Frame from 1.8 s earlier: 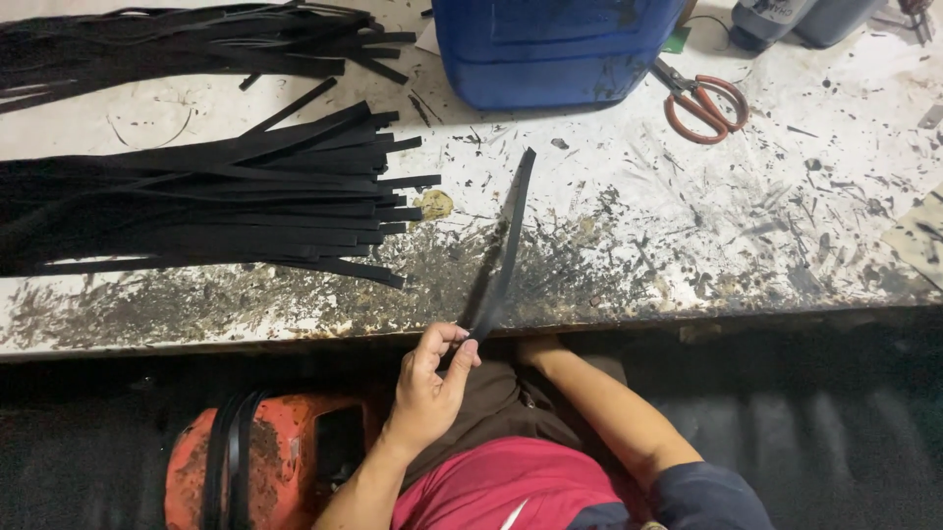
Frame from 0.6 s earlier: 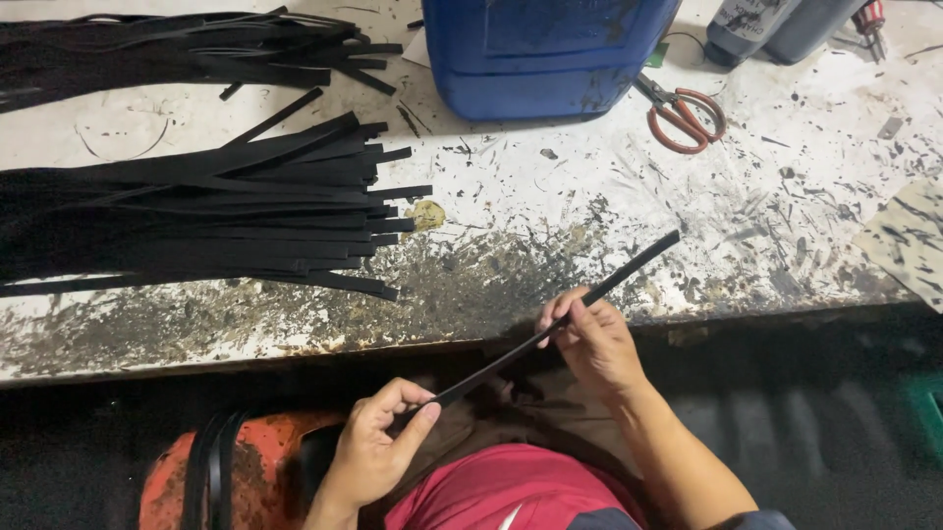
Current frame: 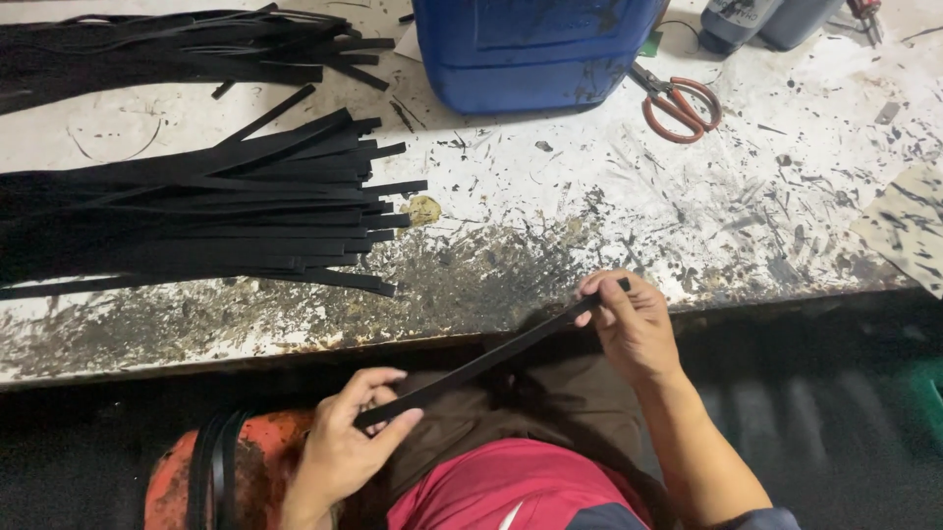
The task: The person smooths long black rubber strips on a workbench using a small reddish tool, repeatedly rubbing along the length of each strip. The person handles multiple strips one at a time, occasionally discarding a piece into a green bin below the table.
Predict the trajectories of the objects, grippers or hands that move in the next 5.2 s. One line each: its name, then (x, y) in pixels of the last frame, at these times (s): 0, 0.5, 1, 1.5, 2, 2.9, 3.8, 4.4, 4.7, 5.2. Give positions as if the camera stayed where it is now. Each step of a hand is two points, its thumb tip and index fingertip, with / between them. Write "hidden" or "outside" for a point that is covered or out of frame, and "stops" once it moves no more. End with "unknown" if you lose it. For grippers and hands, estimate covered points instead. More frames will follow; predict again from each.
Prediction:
short black rubber strip: (494, 356) (525, 343) (519, 328) (516, 306) (511, 308) (505, 301) (508, 274) stops
left hand: (416, 414)/(402, 382) (522, 358)/(524, 335) (503, 342)/(498, 323) (506, 319)/(501, 299) (496, 321)/(492, 303) (481, 311)/(487, 289) (490, 296)/(493, 275) (499, 301)/(500, 279) (503, 300)/(504, 284) (501, 293)/(502, 284)
right hand: (604, 283)/(587, 292) (547, 329)/(547, 319) (544, 324)/(553, 307) (535, 300)/(546, 288) (529, 304)/(541, 288) (532, 299)/(542, 286) (533, 271)/(531, 264) (532, 261)/(523, 261) (538, 269)/(528, 267) (543, 265)/(531, 262)

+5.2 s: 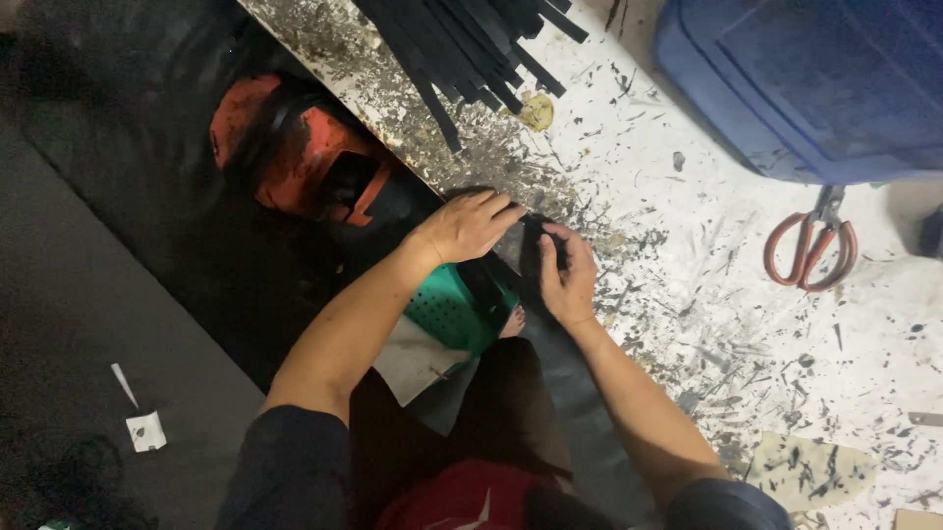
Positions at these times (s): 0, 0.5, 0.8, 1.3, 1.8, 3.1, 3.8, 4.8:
short black rubber strip: (528, 221) (371, 208) (353, 241) (417, 218) (412, 210) (402, 201) (378, 174) (487, 89)
green stool with white pad: (435, 331) (435, 331) (418, 319) (371, 314) (365, 288) (366, 273) (449, 312) hidden
left hand: (509, 221)/(516, 216) (361, 220)/(369, 201) (343, 251)/(348, 238) (408, 225)/(411, 216) (394, 214)/(401, 213) (391, 204)/(397, 196) (358, 179)/(365, 169) (478, 104)/(481, 82)
right hand: (548, 237)/(545, 226) (462, 342)/(464, 333) (461, 310)/(490, 316) (410, 301)/(429, 281) (410, 299)/(422, 268) (462, 250)/(472, 253) (515, 303)/(512, 321) (589, 240)/(584, 234)

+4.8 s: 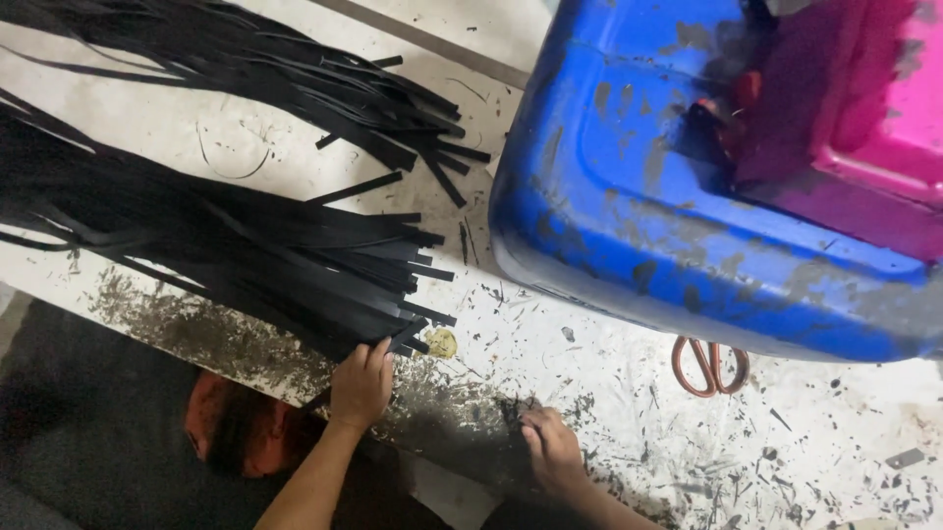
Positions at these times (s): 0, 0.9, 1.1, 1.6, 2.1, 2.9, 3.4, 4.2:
short black rubber strip: (392, 343) (395, 350) (397, 348) (407, 344) (447, 480) (482, 440) stops
small reddish tool: (525, 420) (519, 407) (523, 402) (531, 407) (507, 470) (549, 459) (526, 423) (467, 437)
left hand: (389, 360)/(386, 339) (381, 367)/(387, 349) (384, 368)/(391, 348) (388, 370)/(398, 346) (421, 485)/(435, 489) (462, 451)/(468, 451) (459, 452)/(464, 455) (459, 453)/(461, 456)
right hand: (527, 426)/(522, 419) (523, 421)/(525, 402) (531, 422)/(531, 399) (530, 420)/(534, 401) (496, 477)/(508, 455) (547, 474)/(563, 453) (532, 436)/(530, 441) (473, 451)/(473, 453)

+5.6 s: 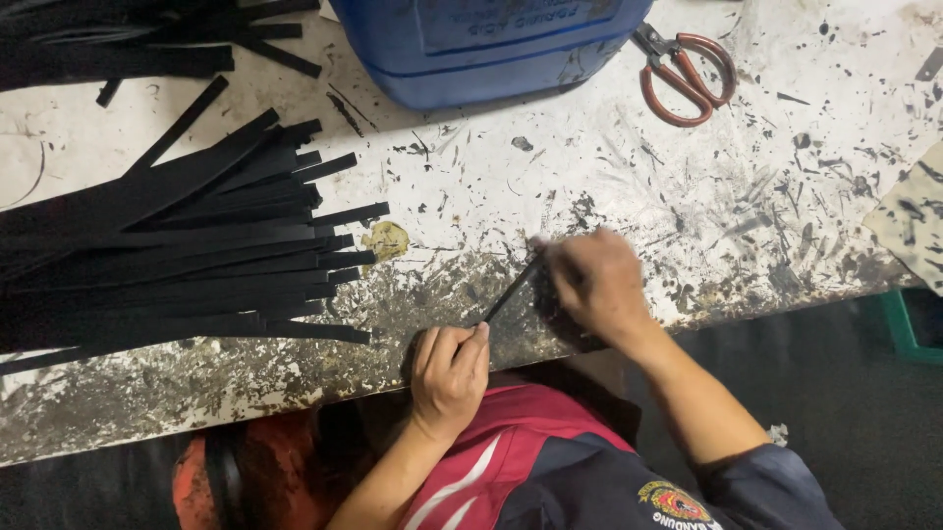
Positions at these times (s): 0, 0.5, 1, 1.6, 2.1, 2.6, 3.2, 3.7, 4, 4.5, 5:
short black rubber strip: (504, 296) (494, 304) (488, 312) (491, 299) (481, 317) (482, 335) (466, 351) (455, 353) (455, 357) (437, 415) outside
small reddish tool: (538, 244) (514, 270) (513, 266) (528, 233) (523, 280) (594, 270) (535, 291) (614, 243) (616, 241) (578, 240) (355, 430)
left hand: (481, 328)/(486, 333) (479, 327)/(483, 332) (482, 332)/(475, 333) (481, 332)/(468, 335) (469, 342)/(481, 329) (403, 395)/(414, 378) (438, 386)/(434, 368) (379, 407)/(374, 391) (376, 413)/(377, 398) (331, 518)/outside outside
right hand: (549, 259)/(556, 266) (527, 296)/(524, 293) (522, 278)/(529, 283) (542, 245)/(539, 241) (508, 303)/(507, 297) (588, 269)/(594, 256) (515, 316)/(522, 313) (584, 302)/(584, 289) (587, 307)/(593, 287) (563, 290)/(572, 299) (369, 481)/(366, 472)

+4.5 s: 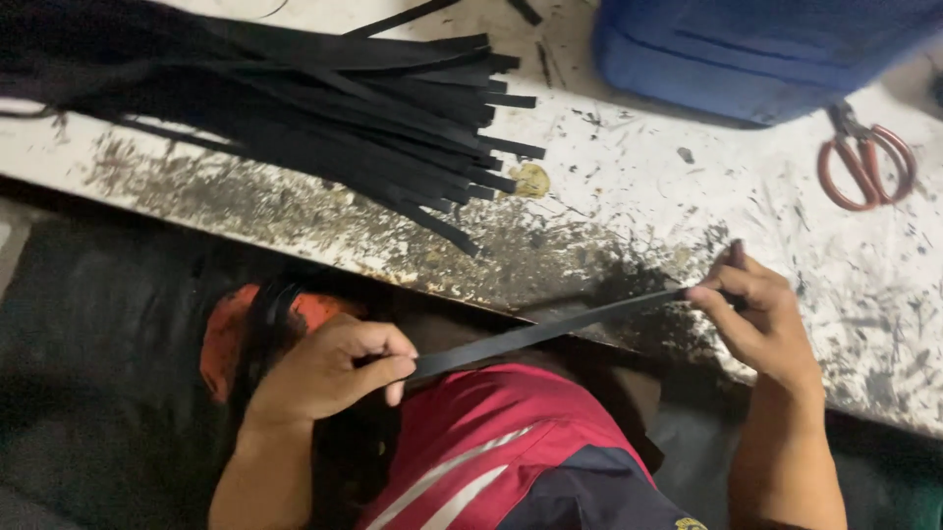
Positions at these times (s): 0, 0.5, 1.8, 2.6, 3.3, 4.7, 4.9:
short black rubber strip: (538, 333) (241, 508) (271, 308) hidden hidden hidden hidden
small reddish tool: (735, 253) (453, 313) (606, 259) hidden hidden (731, 274) (734, 272)
left hand: (417, 363)/(404, 388) outside (266, 313)/(245, 301) (550, 335)/(540, 330) (555, 373)/(551, 368) (413, 231)/(420, 209) (410, 184)/(415, 160)
right hand: (695, 290)/(696, 303) (442, 361)/(436, 356) (587, 277)/(558, 265) (784, 287)/(826, 260) (784, 287)/(825, 261) (721, 284)/(721, 267) (723, 279)/(724, 265)

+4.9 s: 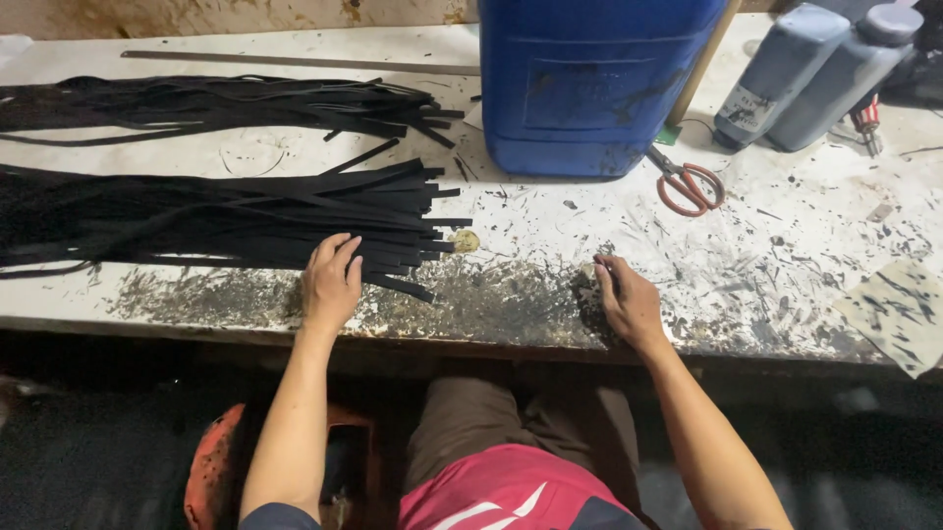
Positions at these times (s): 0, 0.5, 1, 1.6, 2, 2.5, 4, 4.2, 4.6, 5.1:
long black rubber strip: hidden hidden hidden (389, 283) (388, 279) (405, 276) (430, 280) stops
small reddish tool: (603, 261) (600, 258) (599, 260) (665, 271) (595, 280) (574, 291) (647, 284) (598, 289) (622, 283) (611, 287)
left hand: (357, 256)/(358, 239) (357, 240)/(354, 226) (358, 213)/(355, 214) (551, 302)/(559, 295) (551, 301)/(565, 296) (548, 297)/(566, 293) (551, 306)/(568, 304) stops
right hand: (596, 266)/(596, 259) (597, 266)/(594, 261) (597, 266)/(595, 261) (671, 282)/(673, 269) (599, 290)/(601, 276) (582, 302)/(579, 293) (648, 299)/(648, 293) (615, 302)/(611, 289) (627, 293)/(628, 286) (611, 297)/(608, 287)

